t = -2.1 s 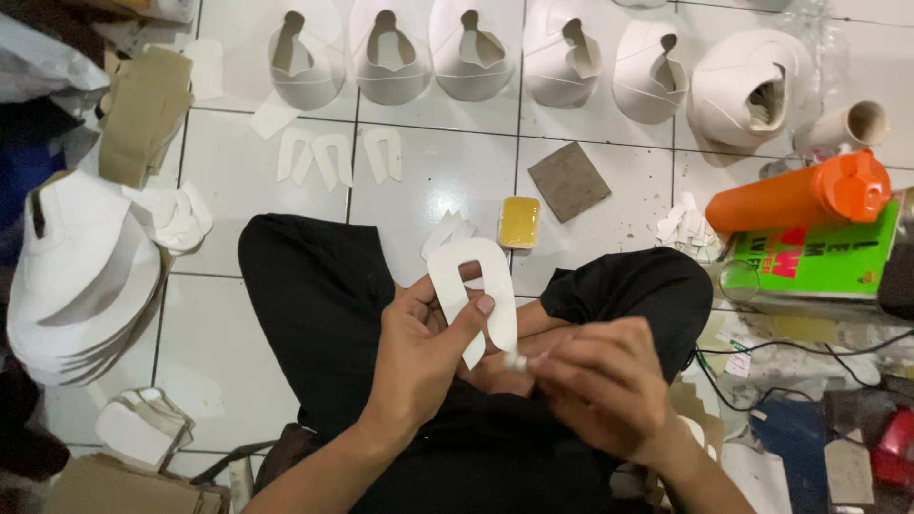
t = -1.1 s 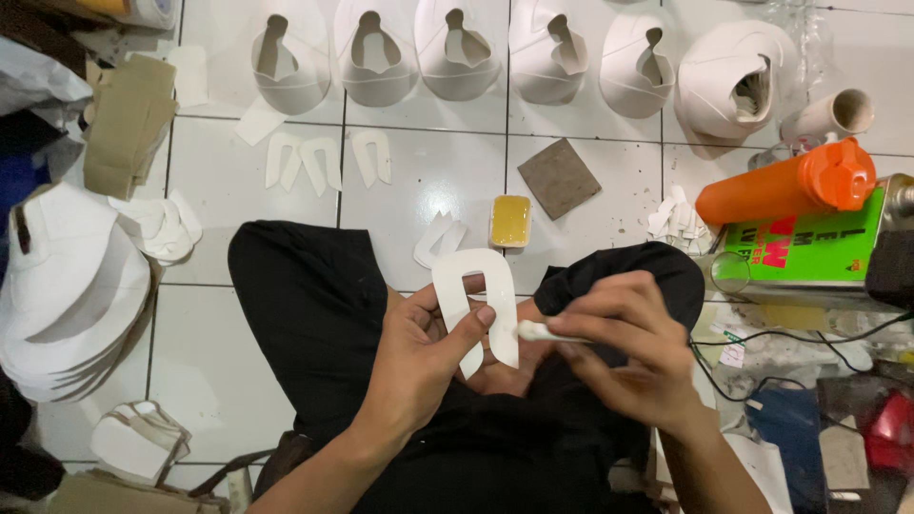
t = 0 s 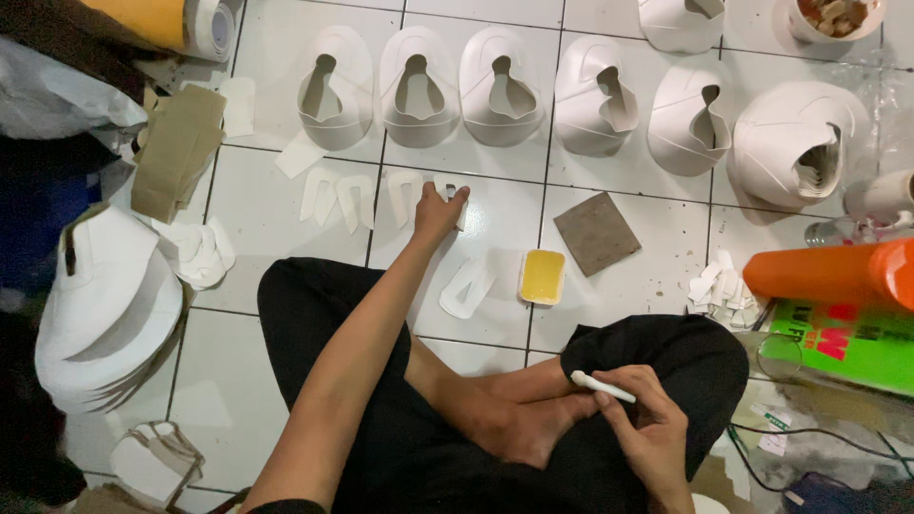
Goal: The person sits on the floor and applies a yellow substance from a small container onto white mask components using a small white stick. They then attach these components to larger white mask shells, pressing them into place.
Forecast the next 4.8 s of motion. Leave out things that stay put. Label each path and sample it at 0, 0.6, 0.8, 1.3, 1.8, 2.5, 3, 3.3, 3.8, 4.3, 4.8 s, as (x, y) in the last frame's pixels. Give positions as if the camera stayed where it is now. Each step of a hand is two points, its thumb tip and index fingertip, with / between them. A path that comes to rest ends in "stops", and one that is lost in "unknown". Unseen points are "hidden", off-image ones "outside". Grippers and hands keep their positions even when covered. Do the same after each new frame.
white glue applicator stick: (603, 385) (603, 367) (607, 323) (559, 270) (556, 276) (557, 319) (567, 302) (569, 313) (609, 422) (613, 444) (601, 477)
white U-shaped cutout: (466, 290) (466, 290) (466, 290) (475, 285) (468, 282) (428, 342) (343, 329) (417, 364) (515, 445) (528, 487) (527, 491)
left hand: (467, 195)/(435, 195) (466, 188)/(437, 185) (459, 213)/(439, 185) (471, 320)/(462, 304) (456, 302)/(450, 301) (444, 325)/(434, 315) (360, 311)/(351, 302) (434, 343)/(426, 319) (537, 425)/(527, 402) (543, 445)/(546, 427) (536, 440)/(540, 420)
right hand: (603, 401)/(597, 386) (603, 381)/(599, 368) (599, 336)/(602, 322) (554, 283)/(559, 276) (552, 288)/(556, 283) (545, 324)/(564, 331) (563, 310)/(573, 314) (558, 317)/(568, 315) (606, 440)/(609, 411) (613, 462)/(616, 444) (599, 500)/(593, 468)

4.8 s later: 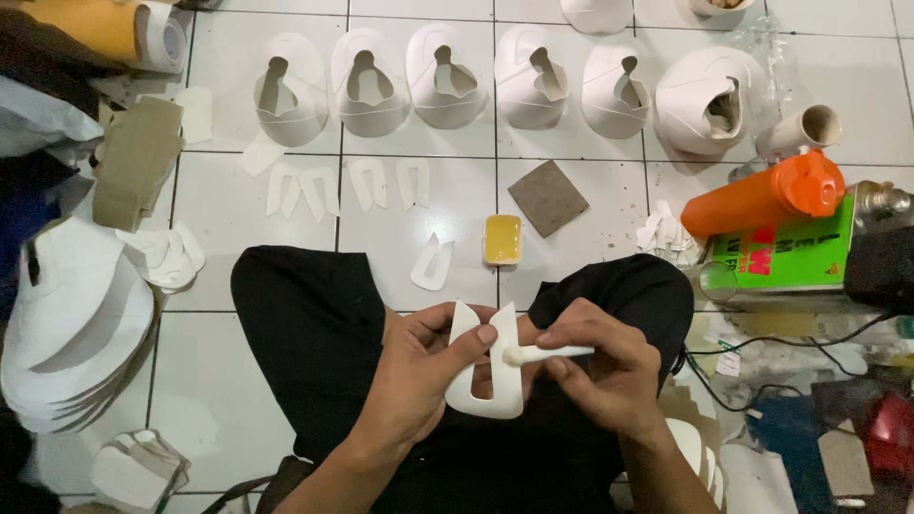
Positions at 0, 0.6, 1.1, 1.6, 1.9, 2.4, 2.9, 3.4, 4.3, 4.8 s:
white glue applicator stick: (550, 353) (536, 409) (563, 331) (545, 328) (544, 352) (544, 335) (547, 339) (550, 332) (548, 337) (570, 391)
white U-shaped cutout: (486, 366) (482, 330) (483, 361) (483, 352) (474, 340) (479, 341) (470, 321) (468, 319) (466, 314) (455, 294)
left hand: (494, 338)/(497, 326) (484, 305)/(485, 291) (499, 369)/(500, 342) (497, 358)/(497, 326) (486, 342)/(483, 318) (496, 363)/(506, 336) (482, 342)/(486, 314) (491, 351)/(494, 308) (486, 355)/(486, 305) (476, 330)/(466, 278)
right hand: (550, 370)/(543, 349) (536, 425)/(525, 417) (567, 344)/(558, 332) (544, 340)/(538, 329) (541, 368)/(537, 355) (543, 350)/(530, 333) (549, 351)/(542, 337) (553, 340)/(546, 330) (551, 347)/(544, 335) (574, 408)/(560, 388)

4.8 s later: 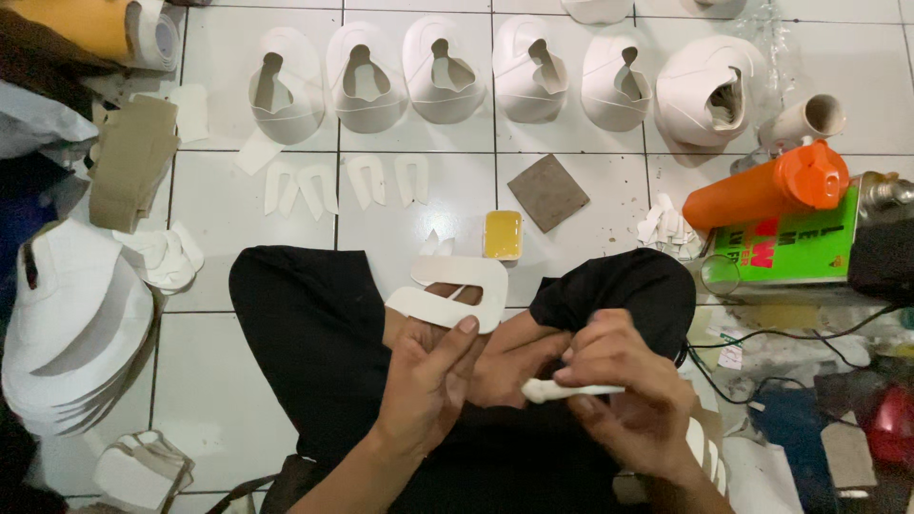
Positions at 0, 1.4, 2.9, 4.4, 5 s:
white glue applicator stick: (571, 390) (533, 228) (533, 320) (532, 329) (520, 359)
white U-shaped cutout: (454, 293) (447, 310) (474, 358) (484, 348) (469, 332)
left hand: (476, 329)/(466, 276) (451, 321)/(458, 304) (499, 365)/(493, 359) (497, 361)/(492, 332) (480, 337)/(474, 314)
right hand: (576, 407)/(561, 387) (532, 241)/(529, 228) (535, 334)/(526, 322) (540, 340)/(531, 326) (540, 381)/(523, 361)

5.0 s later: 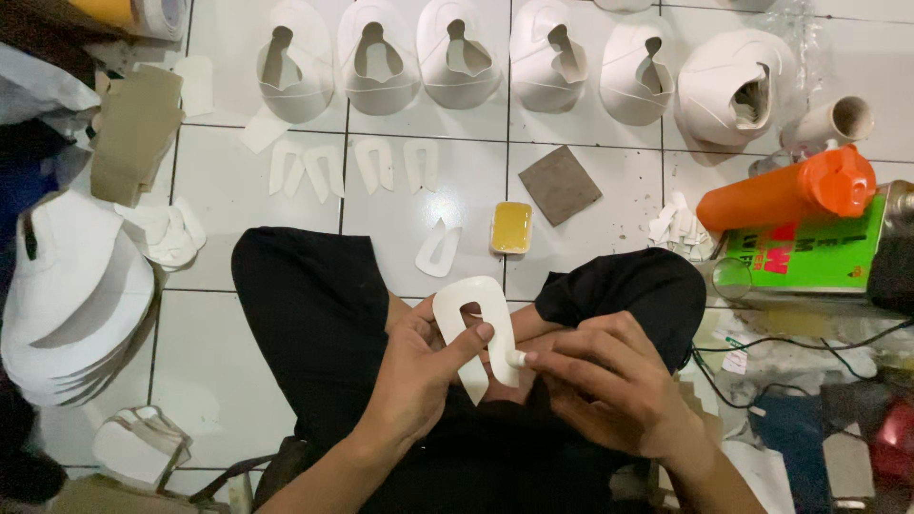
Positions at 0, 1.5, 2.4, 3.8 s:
white glue applicator stick: (528, 360) (536, 361) (608, 290) (528, 222)
white U-shaped cutout: (476, 328) (471, 301) (477, 145) (471, 158)
left hand: (487, 334)/(481, 310) (485, 304)/(479, 293) (477, 160)/(451, 132) (453, 294)/(432, 264)
right hand: (548, 383)/(532, 363) (548, 375)/(539, 360) (610, 299)/(604, 290) (524, 234)/(528, 223)

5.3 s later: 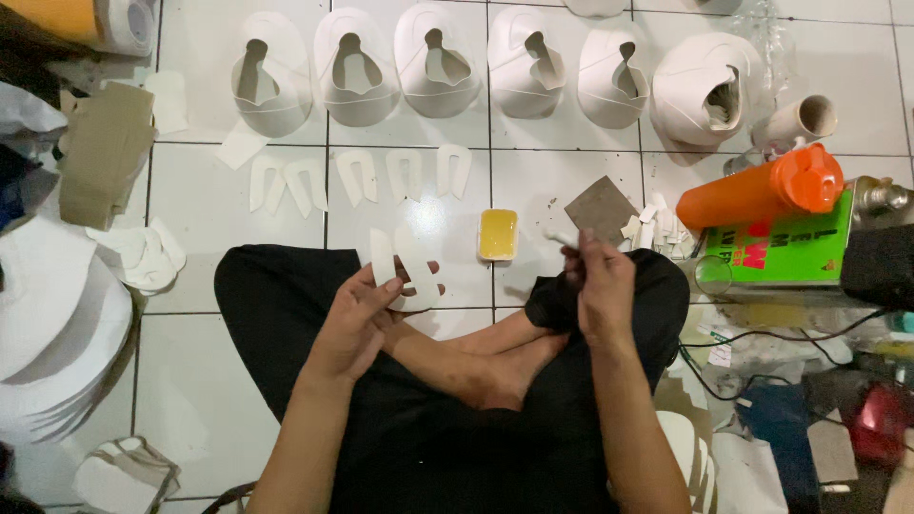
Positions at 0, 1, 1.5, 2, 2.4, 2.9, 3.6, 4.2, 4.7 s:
white glue applicator stick: (563, 240) (535, 249) (571, 302) (563, 336) (569, 333) (568, 342) (580, 378) (540, 404) (564, 332)
white U-shaped cutout: (404, 274) (442, 313) (469, 341) (497, 367) (499, 368) (502, 378) (492, 359) (493, 348) (511, 376)
left hand: (407, 283)/(411, 264) (451, 297)/(445, 287) (482, 329)/(476, 318) (509, 353)/(515, 338) (506, 359)/(513, 339) (513, 365)/(517, 355) (496, 336)/(503, 327) (506, 343)/(500, 343) (522, 366)/(523, 358)
right hand: (586, 240)/(576, 257) (529, 259)/(532, 249) (588, 301)/(576, 292) (563, 342)/(560, 333) (573, 339)/(568, 332) (571, 346)/(565, 342) (581, 383)/(571, 377) (544, 412)/(536, 403) (563, 346)/(558, 333)

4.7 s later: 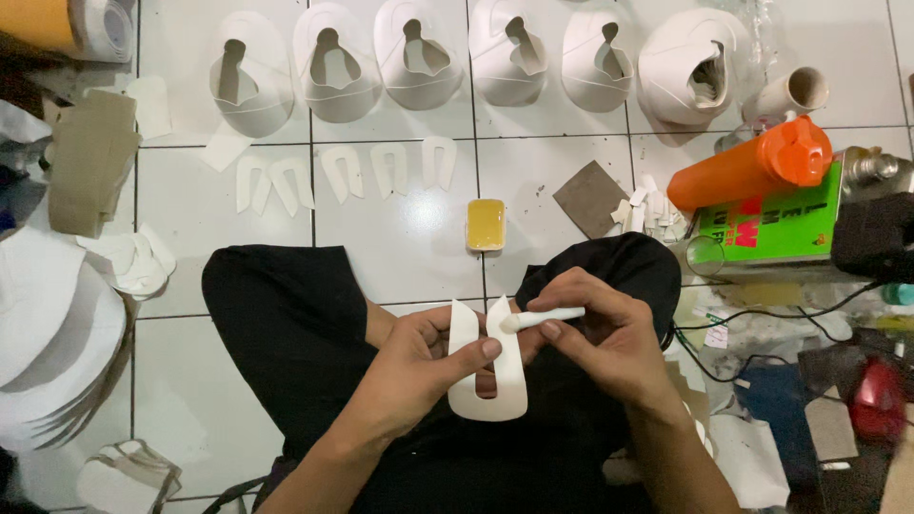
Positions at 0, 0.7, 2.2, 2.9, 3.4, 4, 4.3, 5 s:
white glue applicator stick: (543, 317) (566, 362) (560, 338) (564, 328) (569, 326) (528, 349) (520, 356) (539, 383)
white U-shaped cutout: (486, 363) (496, 364) (474, 327) (479, 332) (470, 308) (472, 302) (467, 301) (465, 286)
left hand: (501, 353)/(504, 345) (508, 377)/(515, 344) (501, 366)/(508, 318) (504, 372)/(513, 319) (485, 354)/(483, 305) (486, 349)/(483, 297) (482, 341)/(474, 286) (477, 338)/(456, 272)
right hand: (543, 331)/(537, 318) (566, 375)/(557, 358) (562, 349)/(560, 335) (573, 337)/(574, 326) (573, 334)/(572, 323) (549, 365)/(541, 356) (538, 378)/(536, 362) (555, 400)/(533, 382)

